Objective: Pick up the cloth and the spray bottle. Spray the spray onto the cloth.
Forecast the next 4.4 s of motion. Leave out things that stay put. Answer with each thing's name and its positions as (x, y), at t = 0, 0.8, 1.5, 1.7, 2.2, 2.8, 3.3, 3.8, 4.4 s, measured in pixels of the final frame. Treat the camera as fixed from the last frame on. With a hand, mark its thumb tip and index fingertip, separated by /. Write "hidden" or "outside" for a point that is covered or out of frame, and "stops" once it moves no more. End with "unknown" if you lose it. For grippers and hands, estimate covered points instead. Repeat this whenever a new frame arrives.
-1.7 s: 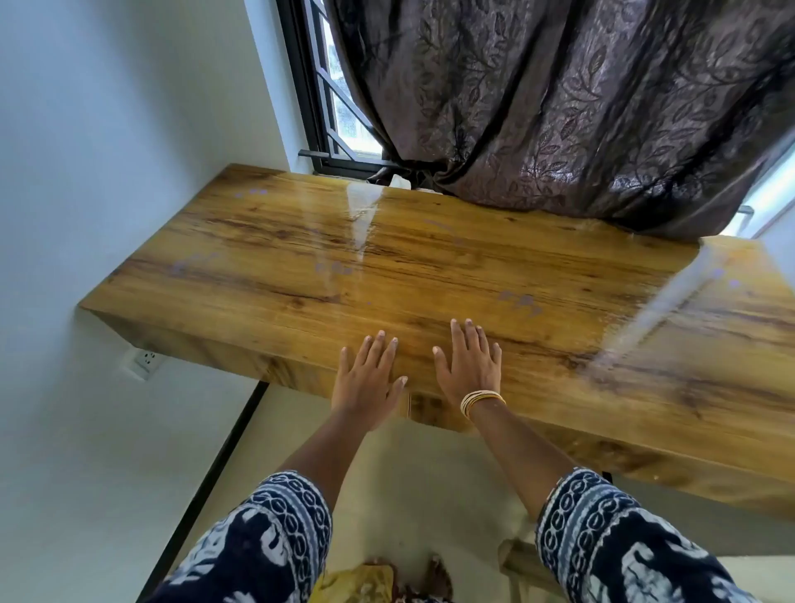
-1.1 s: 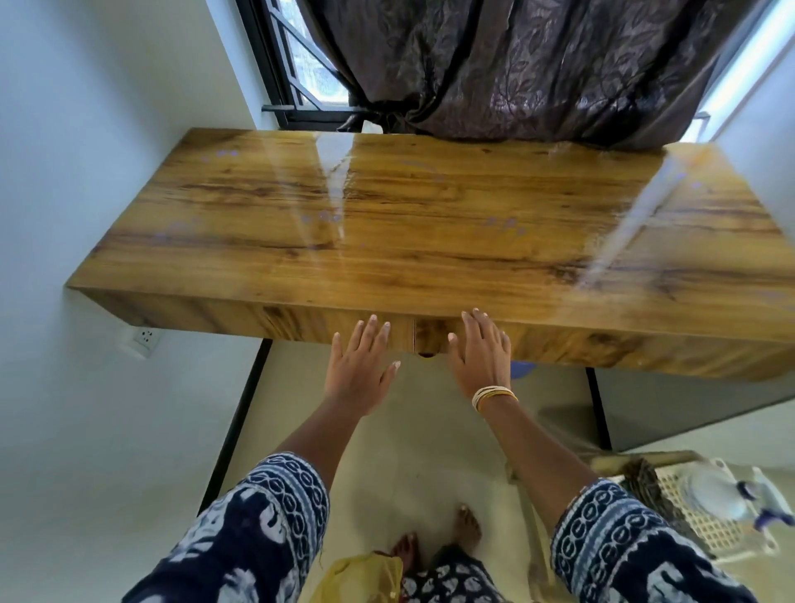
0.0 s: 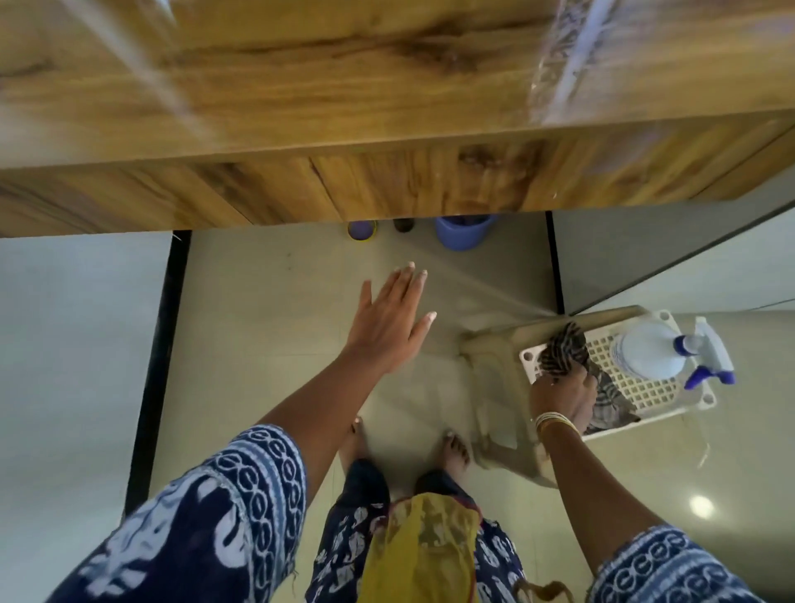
brown checked cloth: (586, 379) (572, 345) (512, 303) (522, 315) (516, 312) (429, 287) (49, 189) outside outside
white spray bottle with blue trigger: (665, 349) (665, 349) (665, 349) (665, 349) (663, 345) (508, 313) (332, 233) (83, 14) outside
left hand: (429, 312)/(419, 271) (456, 303)/(447, 277) (519, 296)/(510, 300) (528, 302)/(521, 310) (515, 298)/(506, 308) (437, 279)/(427, 287) (146, 130)/(199, 174) outside outside
right hand: (554, 381)/(577, 368) (557, 350)/(569, 356) (565, 301)/(558, 297) (621, 335)/(621, 348) (671, 324)/(672, 342) (519, 279)/(508, 277) (248, 96)/(269, 113) outside outside

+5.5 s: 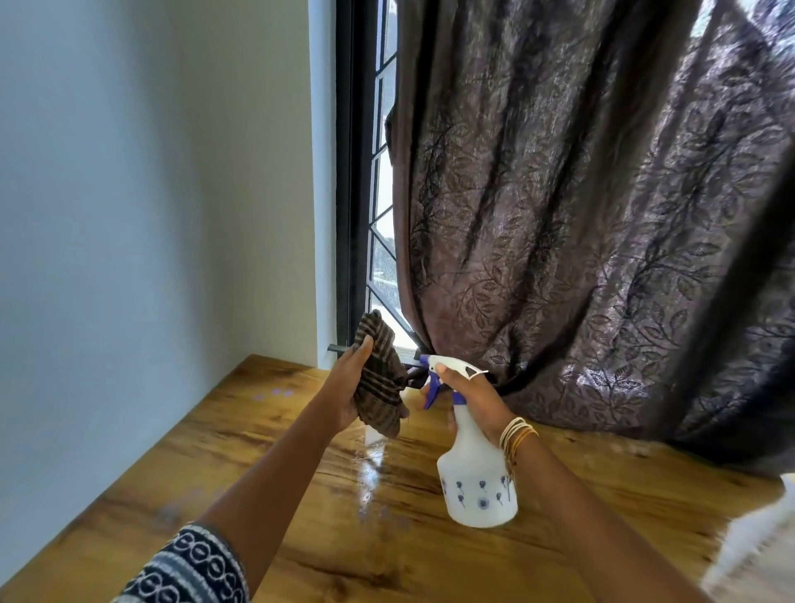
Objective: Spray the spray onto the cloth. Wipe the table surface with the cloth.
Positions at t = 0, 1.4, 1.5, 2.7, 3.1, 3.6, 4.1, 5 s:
brown checked cloth: (380, 375) (384, 359) (384, 359) (455, 406) (478, 420) (486, 430) (452, 430) (291, 485)
white spray bottle with blue trigger: (472, 458) (471, 440) (472, 440) (573, 459) (599, 481) (602, 480) (597, 486) (597, 486)
left hand: (372, 341)/(386, 353) (376, 326)/(393, 341) (376, 327)/(395, 343) (454, 374)/(465, 392) (475, 387)/(489, 406) (485, 394)/(496, 412) (444, 395)/(457, 411) (204, 492)/(215, 496)
right hand: (441, 367)/(426, 367) (438, 352)/(431, 368) (438, 353)/(429, 368) (578, 405)/(580, 410) (605, 423)/(613, 433) (613, 412)/(622, 412) (495, 399)/(485, 408) (288, 451)/(292, 477)

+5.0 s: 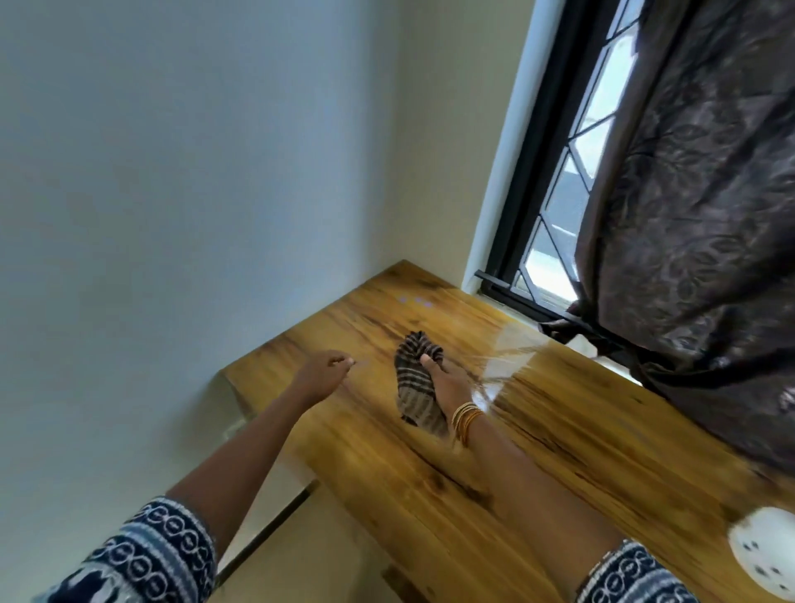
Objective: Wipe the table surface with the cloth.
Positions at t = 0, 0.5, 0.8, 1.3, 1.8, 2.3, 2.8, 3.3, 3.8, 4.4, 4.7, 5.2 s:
brown checked cloth: (419, 383) (395, 363) (391, 359) (384, 362) (359, 349) (458, 321) (383, 310) (376, 311) (400, 275) (406, 306) (456, 321) (380, 305)
left hand: (351, 359)/(358, 365) (316, 388)/(301, 347) (315, 387)/(300, 353) (312, 385)/(300, 354) (313, 385)/(300, 354) (343, 319)/(345, 309) (346, 315)/(353, 304) stops
right hand: (423, 353)/(421, 376) (383, 329)/(399, 321) (381, 356)/(387, 335) (385, 354)/(374, 335) (359, 347)/(349, 326) (455, 307)/(459, 293) (386, 307)/(373, 291) (384, 313)/(366, 299) (390, 275)/(400, 264) (405, 295)/(415, 279) (465, 310)/(470, 296) (379, 310)/(383, 293)

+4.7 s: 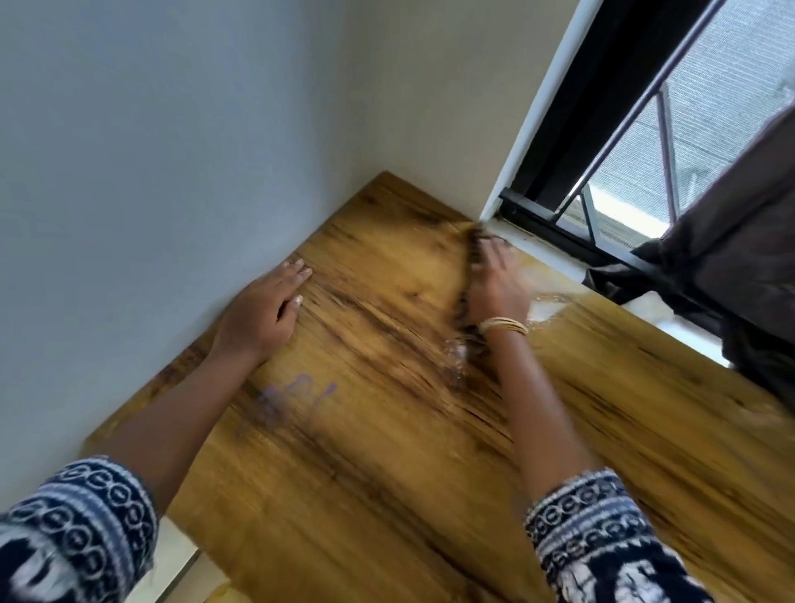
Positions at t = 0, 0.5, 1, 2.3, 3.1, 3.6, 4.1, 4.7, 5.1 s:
brown checked cloth: (476, 286) (353, 269) (569, 301) (311, 337) (195, 441) (408, 320) (276, 346) (200, 409) (214, 399)
left hand: (296, 297)/(308, 269) (296, 296)/(308, 268) (296, 297)/(308, 268) (191, 454)/(176, 406) (188, 486)/(137, 436) (186, 498)/(109, 449) (96, 549)/(86, 490) (66, 573)/(75, 507) (113, 558)/(90, 492)
right hand: (491, 271)/(498, 244) (353, 280)/(355, 246) (536, 306)/(568, 285) (315, 338)/(293, 303) (206, 449)/(172, 415) (372, 338)/(394, 300) (278, 349)/(268, 313) (216, 409)/(183, 378) (212, 436)/(213, 389)

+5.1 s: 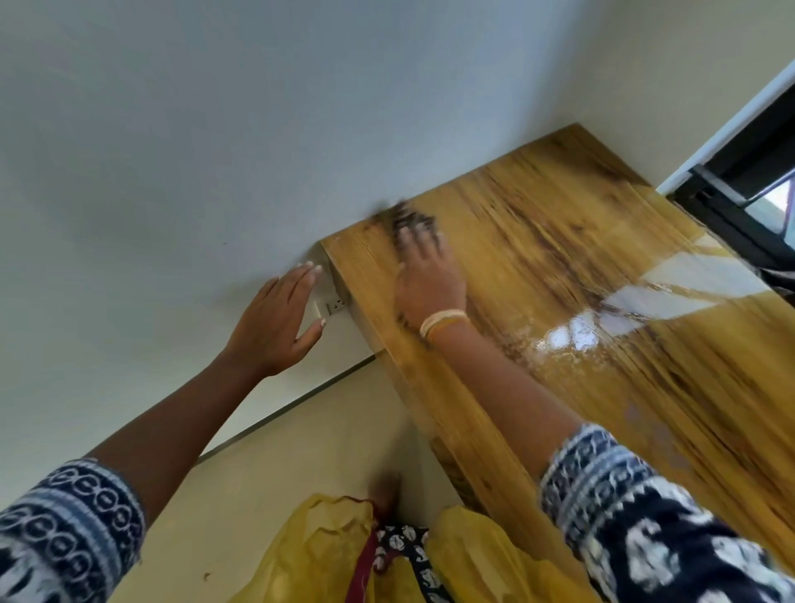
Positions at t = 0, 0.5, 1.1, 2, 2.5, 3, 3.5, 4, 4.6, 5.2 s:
brown checked cloth: (411, 242) (614, 271) (540, 285) (751, 326) (559, 441) outside (596, 418) (558, 430) (762, 322) (771, 308)
left hand: (321, 319)/(315, 274) (374, 322)/(375, 276) (376, 323)/(371, 279) (522, 368)/(511, 327) (521, 362)/(514, 322) (518, 358)/(516, 322) stops
right hand: (403, 267)/(409, 238) (611, 274)/(633, 251) (567, 307)/(563, 280) (759, 341)/(761, 314) (583, 484)/(564, 444) (790, 379)/outside (657, 437)/(638, 402) (571, 478)/(556, 438) (730, 339)/(754, 317) (758, 328)/(771, 303)

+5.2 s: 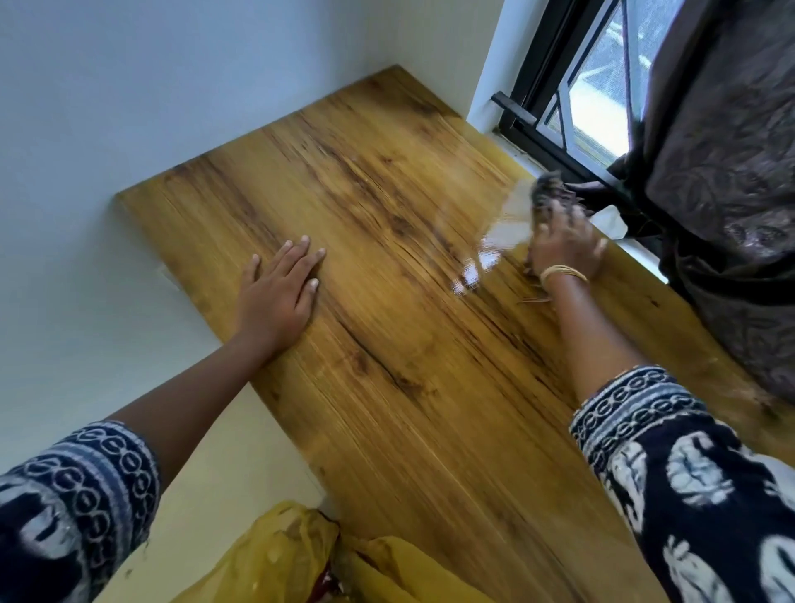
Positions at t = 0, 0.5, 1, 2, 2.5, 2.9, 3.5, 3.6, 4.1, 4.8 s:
brown checked cloth: (551, 211) (446, 273) (564, 296) (603, 285) (687, 341) (545, 338) (505, 322) (551, 276) (494, 297) (515, 337)
left hand: (311, 279)/(317, 248) (309, 278)/(315, 247) (347, 345)/(354, 310) (492, 374)/(497, 336) (488, 371)/(496, 336) (488, 370)/(495, 335) (487, 368)/(496, 335) (488, 369)/(498, 335) (489, 368)/(498, 335) (483, 374)/(493, 345)
right hand: (542, 231)/(554, 207) (431, 323)/(434, 292) (559, 317)/(568, 287) (610, 312)/(613, 283) (635, 364)/(688, 340) (577, 357)/(572, 322) (532, 340)/(516, 310) (572, 304)/(561, 273) (511, 330)/(497, 300) (528, 374)/(518, 339)

